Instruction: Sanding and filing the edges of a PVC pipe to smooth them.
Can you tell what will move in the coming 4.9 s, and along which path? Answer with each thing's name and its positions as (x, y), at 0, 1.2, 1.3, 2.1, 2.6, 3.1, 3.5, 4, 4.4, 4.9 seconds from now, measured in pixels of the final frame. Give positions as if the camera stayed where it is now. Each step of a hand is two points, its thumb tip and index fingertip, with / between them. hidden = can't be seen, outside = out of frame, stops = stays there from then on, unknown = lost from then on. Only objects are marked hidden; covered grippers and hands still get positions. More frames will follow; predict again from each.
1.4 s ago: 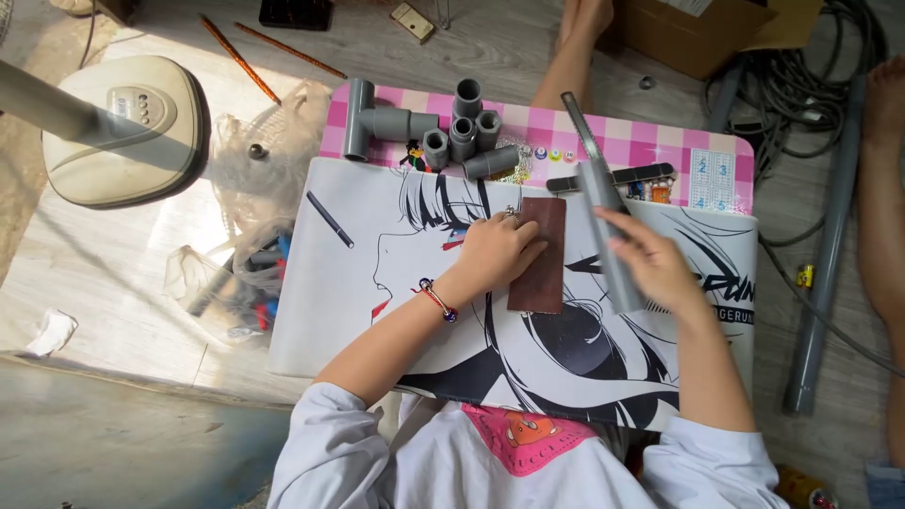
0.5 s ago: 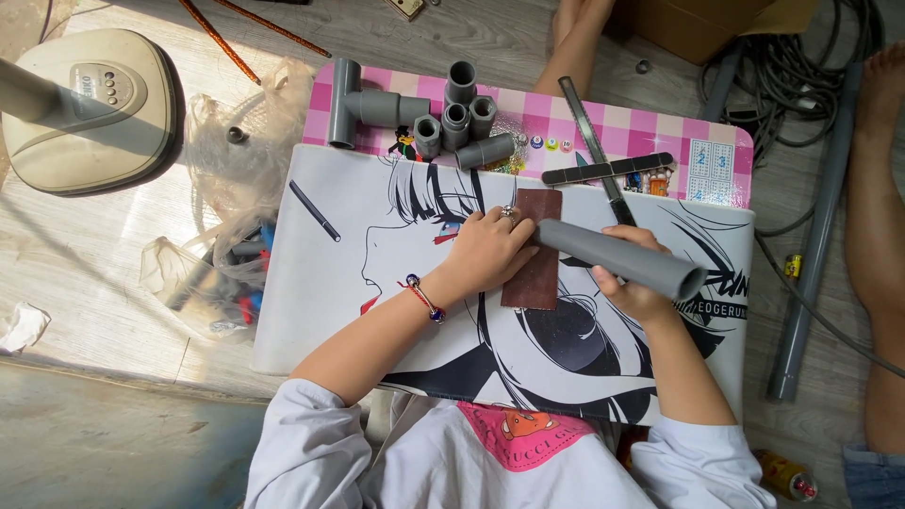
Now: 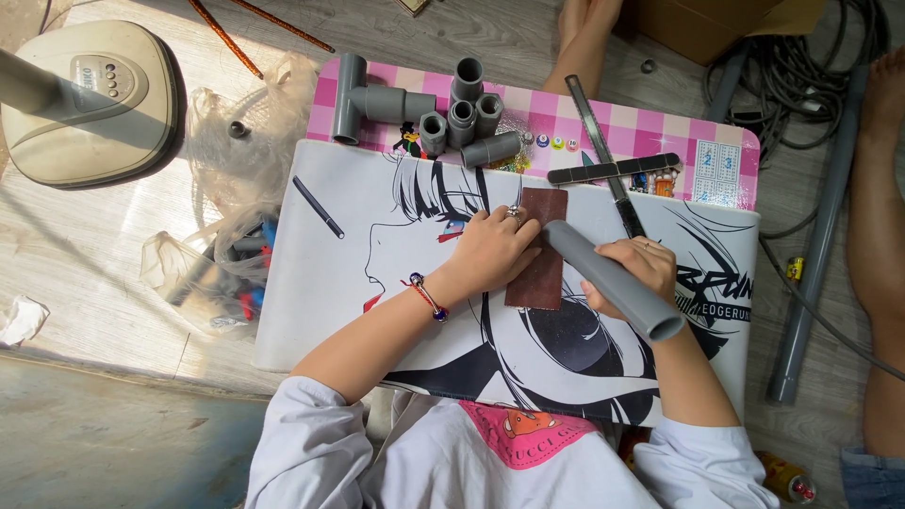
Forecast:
short gray PVC pipe: (612, 280) (594, 303) (595, 291) (598, 296) (594, 296) (591, 285) (595, 304) (593, 289) (597, 285) (586, 308)
left hand: (536, 248)/(533, 230) (535, 273)/(528, 228) (542, 271)/(528, 230) (545, 267)/(530, 220) (540, 272)/(540, 205) (542, 272)/(546, 204) (536, 272)/(547, 203) (545, 272)/(549, 205) (544, 272)/(548, 206) (537, 272)/(547, 206)
right hand: (583, 278)/(599, 255) (563, 303)/(580, 278) (567, 288)/(590, 266) (572, 298)/(590, 274) (567, 299)/(583, 273) (564, 285)/(588, 264) (565, 306)/(582, 280) (563, 287)/(586, 266) (566, 283)/(592, 263) (552, 312)/(576, 282)

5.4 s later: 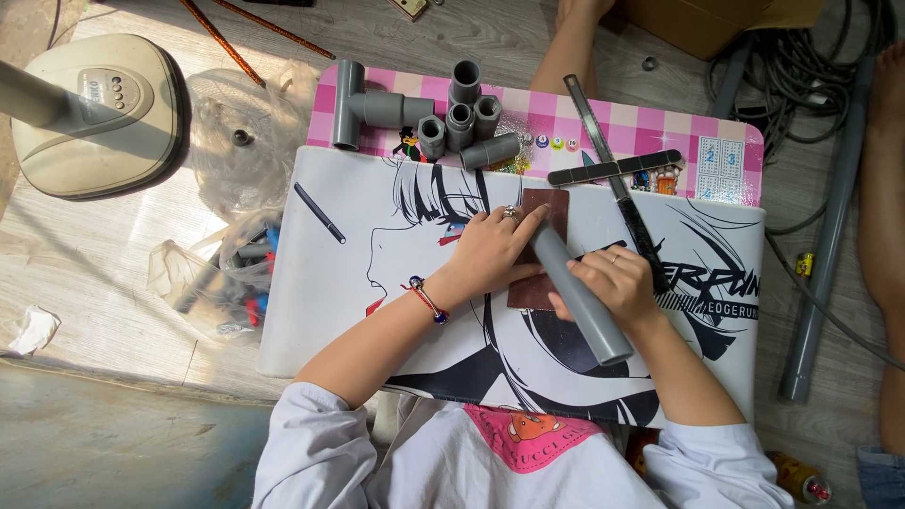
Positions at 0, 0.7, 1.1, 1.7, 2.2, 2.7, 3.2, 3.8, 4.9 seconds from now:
right hand: (553, 290)/(573, 267) (554, 272)/(585, 255) (558, 289)/(582, 263) (559, 294)/(579, 267) (558, 293)/(578, 266) (559, 293)/(579, 267) (558, 293)/(579, 266) (560, 298)/(580, 274) (558, 290)/(578, 266)

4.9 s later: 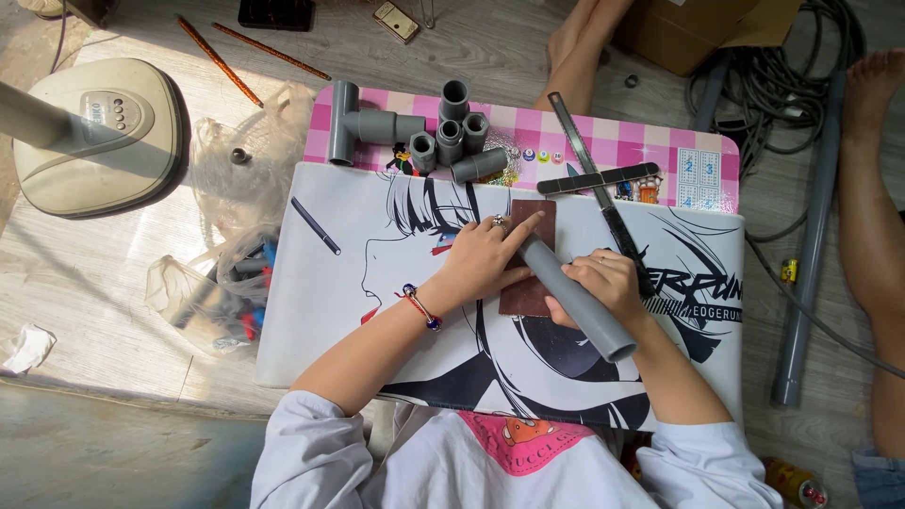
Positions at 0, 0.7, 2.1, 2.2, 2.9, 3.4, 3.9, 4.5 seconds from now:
left hand: (530, 271)/(540, 212) (532, 273)/(538, 215) (470, 187)/(484, 146) (473, 191)/(492, 149) (480, 184)/(495, 155) (464, 245)/(492, 146) (452, 214)/(466, 132) (527, 287)/(543, 213)

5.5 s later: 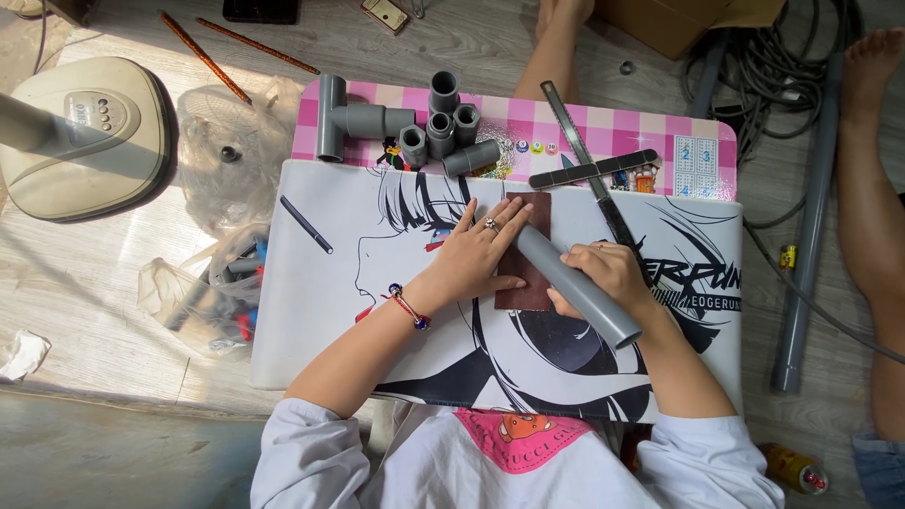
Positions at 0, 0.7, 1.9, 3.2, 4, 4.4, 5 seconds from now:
right hand: (549, 284)/(568, 263) (552, 293)/(567, 271) (548, 291)/(565, 268) (547, 292)/(563, 266) (546, 306)/(553, 274) (555, 286)/(553, 256) (564, 293)/(560, 264)

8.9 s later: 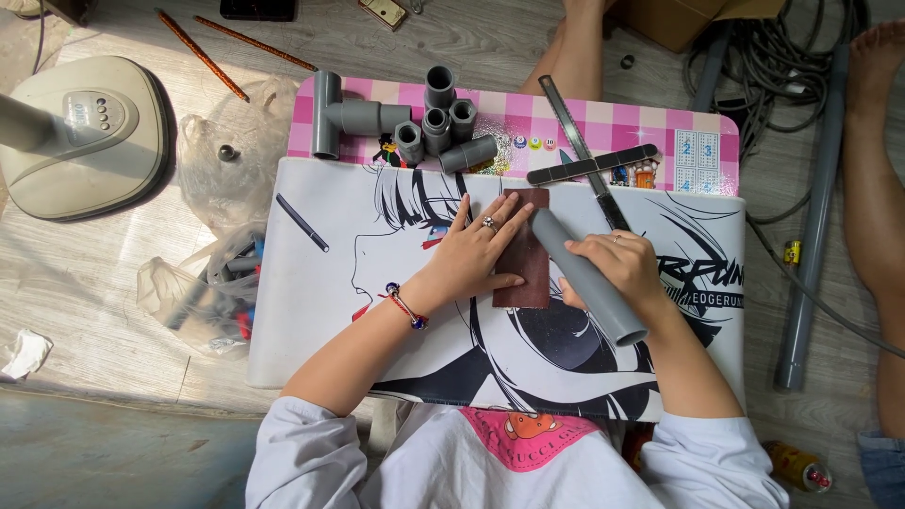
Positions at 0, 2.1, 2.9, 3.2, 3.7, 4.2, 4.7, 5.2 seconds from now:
short gray PVC pipe: (588, 277) (571, 300) (578, 305) (586, 291) (582, 295) (579, 230) (519, 157) (508, 154)
black nail file: (593, 164) (593, 164) (593, 164) (593, 164) (593, 164) (593, 164) (594, 165) (587, 204)
right hand: (560, 277)/(567, 251) (550, 295)/(540, 271) (553, 299)/(546, 277) (560, 287)/(553, 265) (558, 293)/(549, 270) (603, 262)/(618, 224) (627, 166)/(625, 137) (613, 194)/(615, 195)

